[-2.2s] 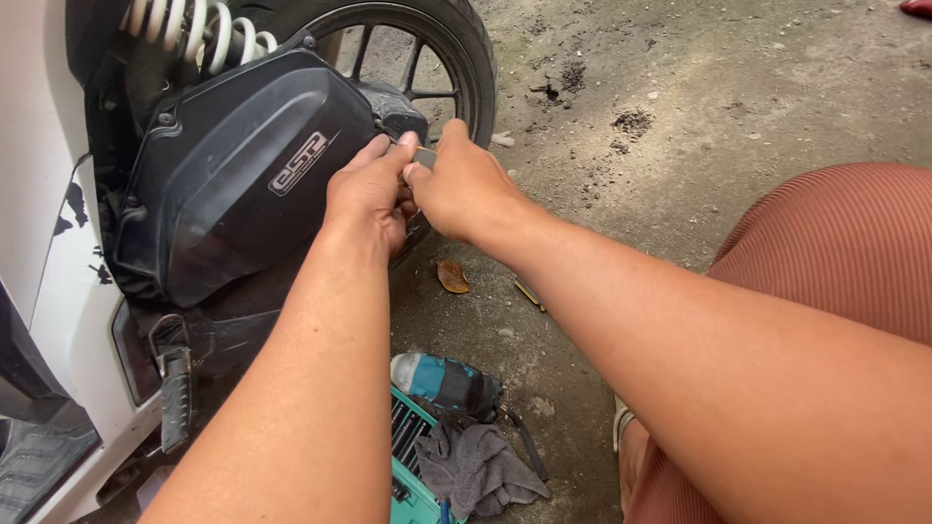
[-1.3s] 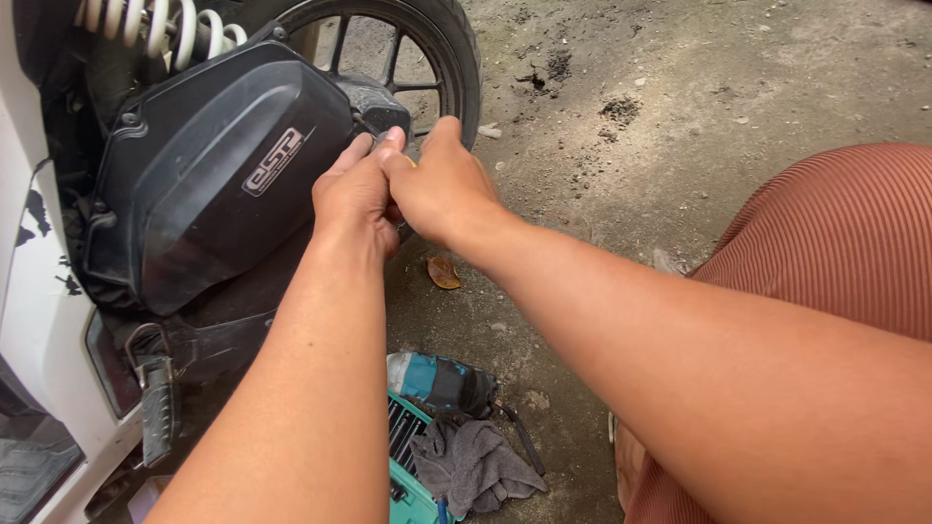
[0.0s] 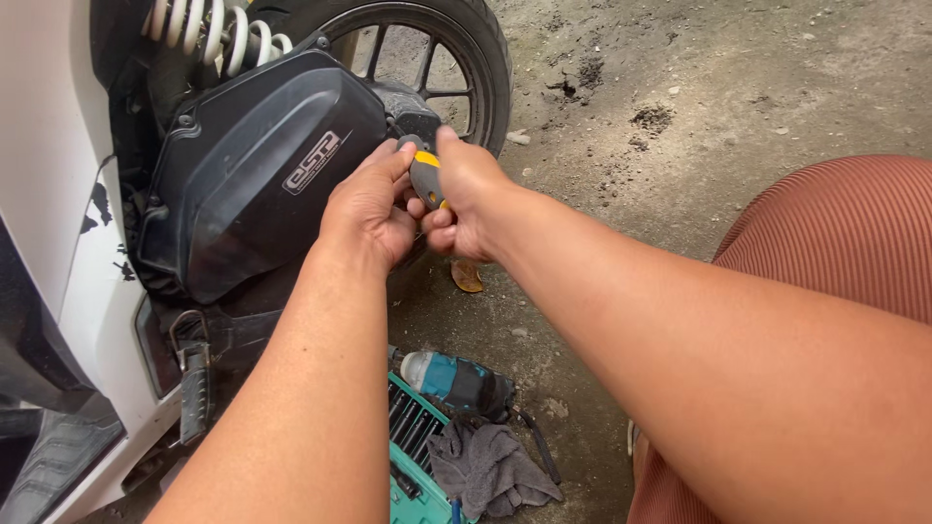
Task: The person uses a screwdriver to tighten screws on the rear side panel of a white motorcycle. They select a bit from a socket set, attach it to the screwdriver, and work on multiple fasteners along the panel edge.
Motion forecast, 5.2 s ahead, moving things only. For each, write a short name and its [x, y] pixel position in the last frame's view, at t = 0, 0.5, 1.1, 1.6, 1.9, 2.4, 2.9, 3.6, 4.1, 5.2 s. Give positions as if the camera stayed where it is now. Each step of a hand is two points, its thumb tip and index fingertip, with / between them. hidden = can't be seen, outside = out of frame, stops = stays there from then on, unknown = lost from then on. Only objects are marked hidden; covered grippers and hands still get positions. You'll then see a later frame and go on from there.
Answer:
gray and yellow screwdriver: [425, 172] [441, 164] [417, 162] [428, 157] [412, 162] [396, 149] [405, 154] [419, 154] [425, 163] [406, 181]
left hand: [407, 149]/[400, 143] [418, 152]/[433, 151] [393, 137]/[414, 135] [406, 137]/[417, 142] [404, 138]/[394, 136] [398, 132]/[383, 140] [401, 140]/[383, 143] [407, 130]/[412, 142] [400, 140]/[412, 147] [393, 160]/[409, 168]
right hand: [442, 131]/[414, 186] [453, 119]/[423, 166] [437, 150]/[416, 152] [436, 136]/[412, 161] [397, 159]/[434, 145] [411, 129]/[425, 164] [392, 144]/[425, 141] [399, 150]/[420, 138] [447, 132]/[418, 173] [409, 160]/[418, 180]

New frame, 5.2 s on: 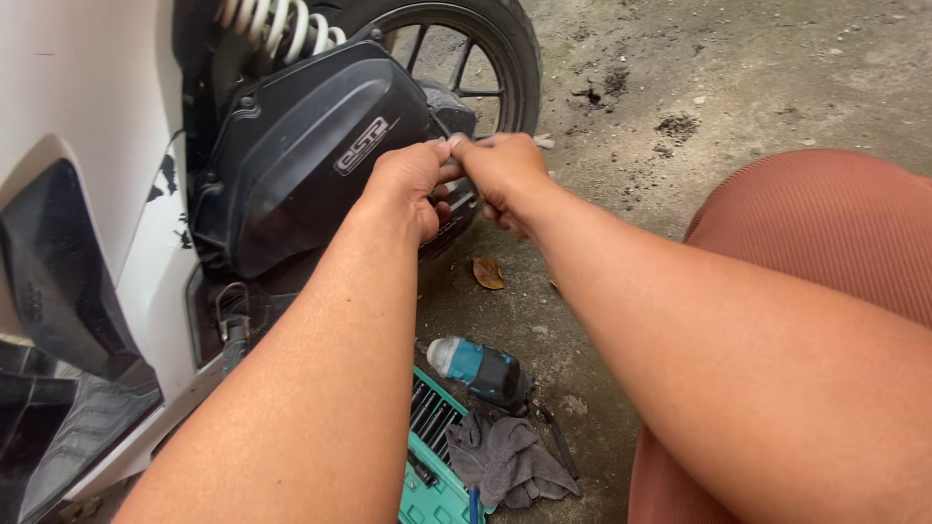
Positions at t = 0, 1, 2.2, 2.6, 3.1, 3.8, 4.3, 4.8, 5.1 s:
gray and yellow screwdriver: [453, 163] [391, 367] [431, 263] [370, 204] [381, 208] [372, 220] [369, 224] [406, 213] [447, 222]
left hand: [442, 142]/[455, 152] [346, 322]/[375, 303] [358, 270]/[367, 251] [347, 212]/[340, 198] [298, 245]/[309, 231] [339, 243]/[327, 228] [361, 213]/[366, 208] [388, 202]/[390, 197] [386, 182]/[384, 184]
right hand: [458, 143]/[464, 163] [368, 368]/[363, 353] [400, 215]/[405, 226] [355, 170]/[340, 163] [375, 176]/[357, 163] [355, 191]/[348, 178] [354, 191]/[334, 178] [385, 183]/[375, 175] [426, 202]/[414, 163]

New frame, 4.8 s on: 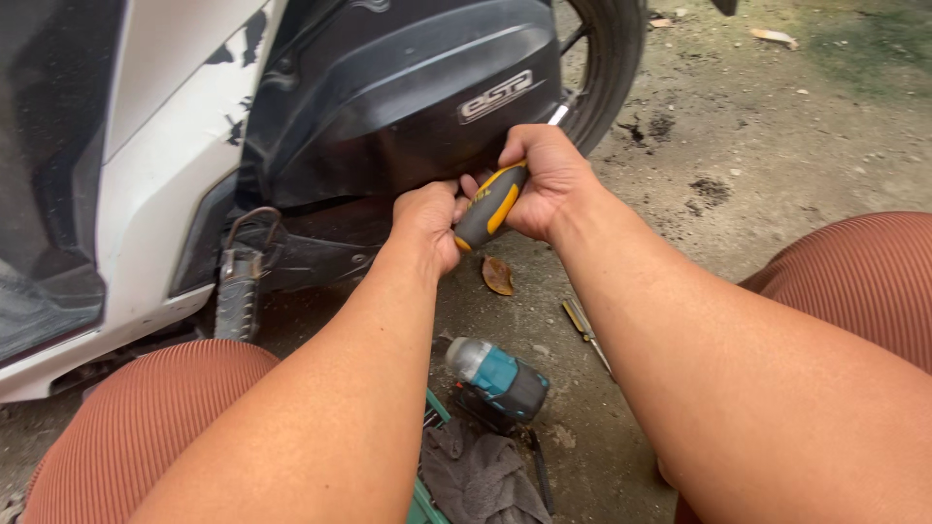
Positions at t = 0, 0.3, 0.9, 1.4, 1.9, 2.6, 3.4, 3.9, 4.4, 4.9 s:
gray and yellow screwdriver: [501, 194] [533, 217] [562, 214] [556, 224] [537, 224] [541, 221] [560, 214] [558, 240] [546, 243] [547, 242]
left hand: [457, 172]/[459, 167] [471, 150]/[465, 150] [473, 153]/[473, 153] [441, 151]/[435, 145] [451, 141]/[442, 145] [462, 149]/[465, 156] [487, 142]/[489, 141] [429, 145]/[420, 141] [446, 140]/[446, 162] [449, 135]/[446, 168]
right hand: [499, 152]/[474, 138] [529, 189]/[512, 140] [562, 188]/[537, 155] [548, 198]/[527, 169] [528, 193]/[507, 167] [532, 188]/[512, 162] [549, 174]/[537, 155] [526, 197]/[519, 200] [512, 199]/[508, 205] [514, 197]/[510, 201]

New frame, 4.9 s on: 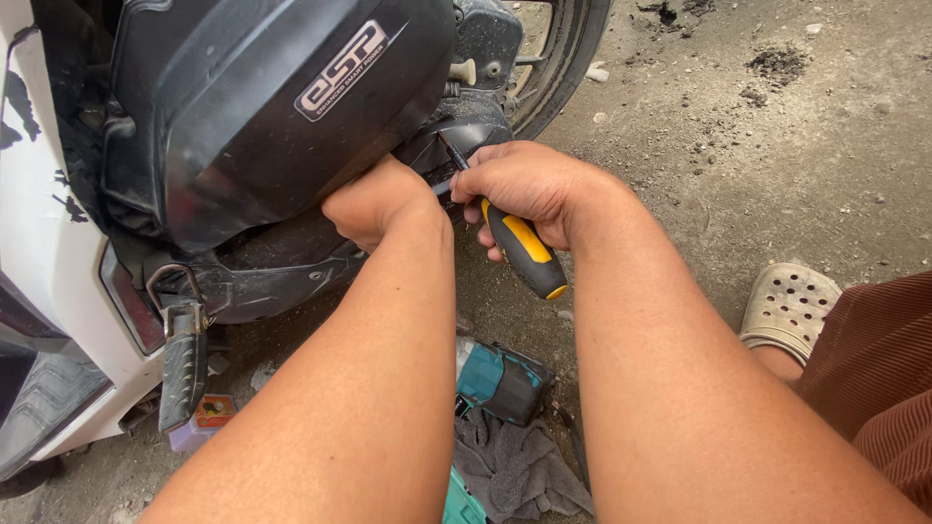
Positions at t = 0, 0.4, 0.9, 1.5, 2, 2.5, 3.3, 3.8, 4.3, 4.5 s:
gray and yellow screwdriver: [514, 236] [514, 232] [524, 229] [542, 255] [546, 268] [546, 263] [520, 261] [449, 276] [449, 256] [449, 250]
small metal screw: hidden hidden hidden [410, 216] [405, 206] [402, 204] [397, 182] [383, 165] [381, 151] [374, 155]
left hand: [372, 135]/[384, 173] [370, 152]/[383, 148] [369, 154]/[380, 159] [393, 201]/[387, 173] [383, 196]/[393, 195] [382, 193]/[385, 178] [378, 172]/[376, 160] [367, 149]/[375, 158] [370, 129]/[379, 137] [361, 130]/[362, 134]
right hand: [454, 193]/[457, 196] [454, 186]/[457, 192] [460, 182]/[463, 184] [477, 224]/[459, 228] [483, 251]/[479, 245] [480, 245]/[474, 247] [467, 222]/[463, 237] [409, 223]/[408, 231] [402, 208]/[404, 195] [399, 209]/[399, 198]

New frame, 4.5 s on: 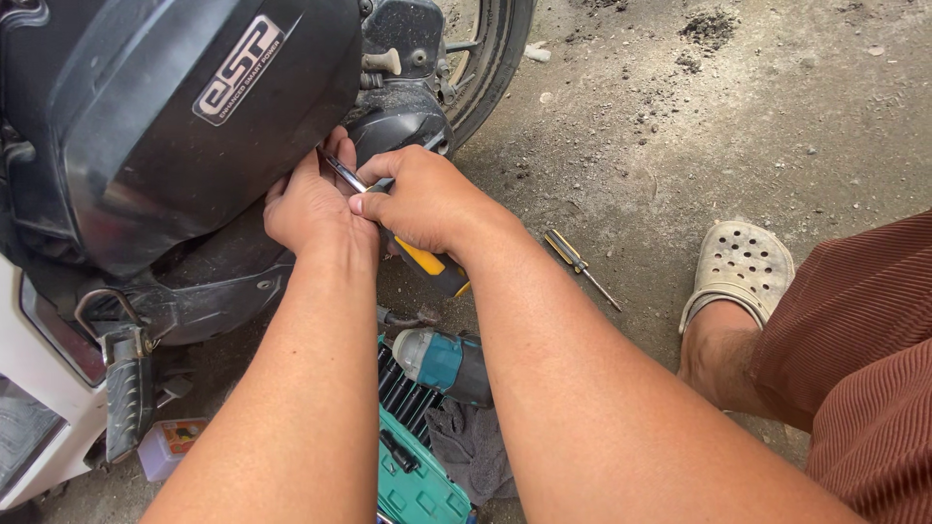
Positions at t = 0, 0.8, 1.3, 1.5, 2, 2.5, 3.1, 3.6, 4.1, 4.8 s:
gray and yellow screwdriver: [408, 245] [401, 239] [387, 212] [451, 247] [499, 218] [504, 216] [502, 217] [504, 215] [503, 213] [588, 195]
left hand: [306, 129]/[309, 133] [320, 122]/[317, 120] [323, 135]/[342, 126] [324, 149]/[334, 147] [357, 119]/[328, 125] [355, 107]/[357, 120] [354, 93]/[367, 107] [353, 95]/[370, 110] [362, 89]/[370, 95] [561, 160]/[560, 159]
right hand: [350, 207]/[352, 196] [348, 187]/[350, 192] [351, 144]/[354, 165] [382, 200]/[396, 212] [439, 164]/[448, 170] [452, 161]/[460, 166] [449, 162]/[461, 165] [450, 159]/[458, 165] [462, 153]/[465, 158] [582, 160]/[578, 151]

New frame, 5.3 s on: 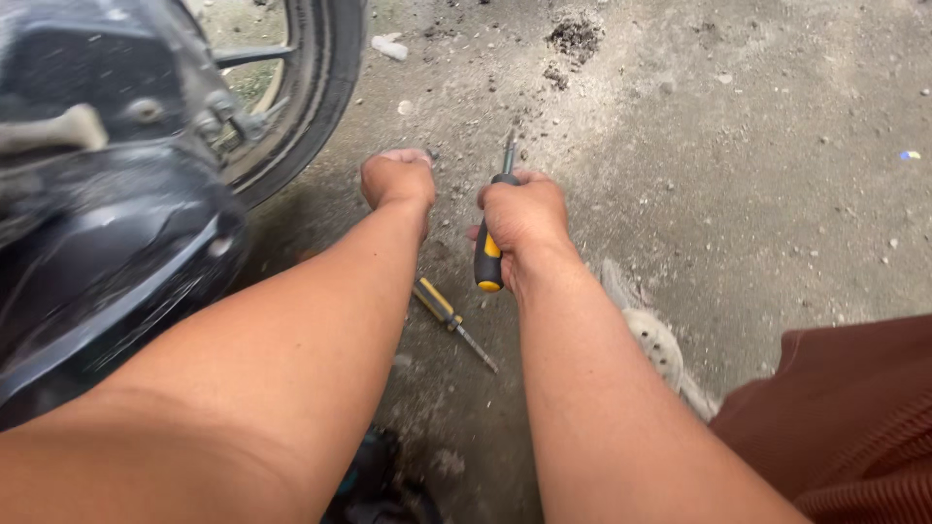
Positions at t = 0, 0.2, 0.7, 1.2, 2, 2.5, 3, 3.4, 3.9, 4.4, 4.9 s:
gray and yellow screwdriver: [494, 233] [484, 215] [477, 201] [475, 218] [191, 427] [148, 363] [149, 390] [180, 383] [133, 383] [131, 360] [136, 360]
small metal screw: hidden hidden hidden hidden hidden hidden [23, 311] [66, 302] hidden hidden hidden
left hand: [424, 165]/[427, 161] [444, 167]/[444, 163] [435, 164]/[431, 168] [407, 161]/[413, 160] [79, 312]/[97, 287] [18, 281]/[38, 277] outside/[0, 268] outside/[5, 275] outside stops
right hand: [478, 200]/[492, 182] [476, 179]/[482, 162] [475, 161]/[487, 140] [464, 184]/[476, 165] [70, 361]/[87, 341] [39, 311]/[60, 306] [28, 325]/[55, 319] [67, 314]/[99, 307] [16, 299]/[35, 298] [66, 277]/[58, 291] [81, 282]/[62, 284]

